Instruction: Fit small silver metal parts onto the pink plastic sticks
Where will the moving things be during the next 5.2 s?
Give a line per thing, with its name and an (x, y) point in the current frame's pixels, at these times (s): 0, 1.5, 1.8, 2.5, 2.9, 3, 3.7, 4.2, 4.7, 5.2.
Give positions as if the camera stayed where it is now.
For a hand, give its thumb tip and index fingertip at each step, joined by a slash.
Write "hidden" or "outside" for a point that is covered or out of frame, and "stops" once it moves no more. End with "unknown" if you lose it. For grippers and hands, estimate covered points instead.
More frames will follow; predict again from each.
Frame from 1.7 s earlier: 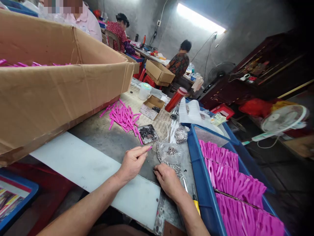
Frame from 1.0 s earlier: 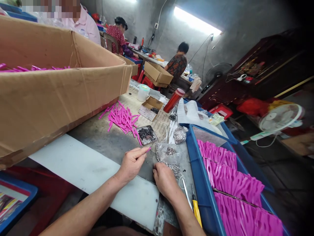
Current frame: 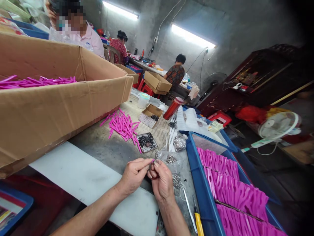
right hand: (156, 163)/(156, 166) (155, 161)/(151, 164) (154, 161)/(152, 163) (153, 161)/(152, 161) (154, 160)/(151, 163) (155, 160)/(151, 163) (154, 161)/(151, 162) (153, 160)/(151, 162) (154, 159)/(150, 163) (173, 158)/(170, 161)

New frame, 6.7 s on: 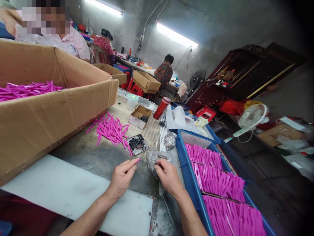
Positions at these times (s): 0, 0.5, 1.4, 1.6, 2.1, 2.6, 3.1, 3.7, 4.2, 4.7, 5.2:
right hand: (157, 165)/(154, 169) (151, 180)/(147, 180) (151, 180)/(147, 184) (151, 180)/(147, 183) (150, 179)/(147, 180) (151, 179)/(147, 181) (146, 166)/(147, 167) (144, 164)/(144, 167) (143, 165)/(142, 166) stops

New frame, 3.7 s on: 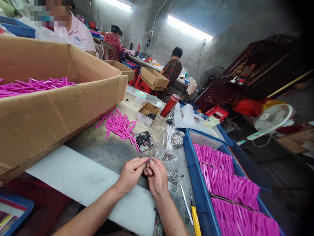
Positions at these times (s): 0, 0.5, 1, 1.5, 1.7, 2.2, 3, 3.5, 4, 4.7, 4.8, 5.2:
pink plastic stick: (148, 159) (148, 159) (148, 159) (147, 159) (147, 159) (147, 159) (147, 159) (148, 159) (151, 162) (157, 170) (157, 171) (155, 170)
left hand: (145, 163)/(152, 160) (145, 164)/(151, 159) (144, 164)/(151, 159) (144, 164)/(151, 159) (144, 163)/(151, 159) (144, 163)/(151, 158) (145, 163)/(151, 159) (145, 164)/(151, 159) (148, 169)/(154, 162) (155, 178)/(160, 169) (155, 179)/(161, 170) (153, 179)/(158, 170)
right hand: (151, 160)/(151, 163) (150, 161)/(149, 162) (150, 160)/(148, 161) (149, 160)/(148, 161) (149, 159)/(147, 163) (149, 160)/(147, 162) (151, 158)/(149, 164) (151, 159)/(148, 165) (156, 160)/(152, 169) (161, 170)/(156, 172) (160, 171)/(156, 174) (159, 170)/(156, 171)

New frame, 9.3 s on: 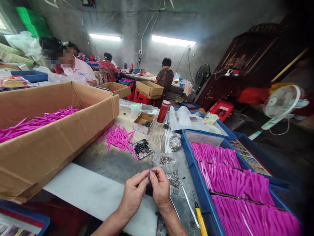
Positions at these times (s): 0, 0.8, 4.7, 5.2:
left hand: (148, 179)/(152, 171) (147, 179)/(152, 171) outside/(17, 232) (106, 154)/(107, 155)

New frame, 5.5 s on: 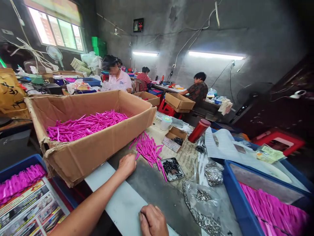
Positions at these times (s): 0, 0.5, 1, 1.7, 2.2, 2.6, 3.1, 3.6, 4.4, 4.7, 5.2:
pink plastic stick: (137, 157) (135, 176) (152, 204) (155, 189) (154, 190) (154, 191) (154, 191) (153, 192) (153, 187) stops
small black clip: hidden hidden hidden hidden hidden hidden hidden (166, 180) (159, 190) stops
left hand: (134, 161)/(134, 163) (126, 182)/(126, 188) (144, 203)/(142, 203) (159, 185)/(158, 182) (158, 189)/(159, 184) (158, 190)/(159, 185) (158, 189)/(160, 186) (157, 189)/(160, 186) (159, 192)/(159, 192) (158, 192)/(158, 195) (158, 191)/(159, 196)
right hand: (143, 214)/(141, 220) (148, 210)/(145, 209) (163, 203)/(159, 207) (177, 177)/(173, 178) (183, 170)/(181, 172) (176, 173)/(173, 173) (176, 171)/(173, 173) (168, 180)/(167, 181) (163, 191)/(159, 193) (162, 193)/(160, 193) (162, 191)/(161, 196)

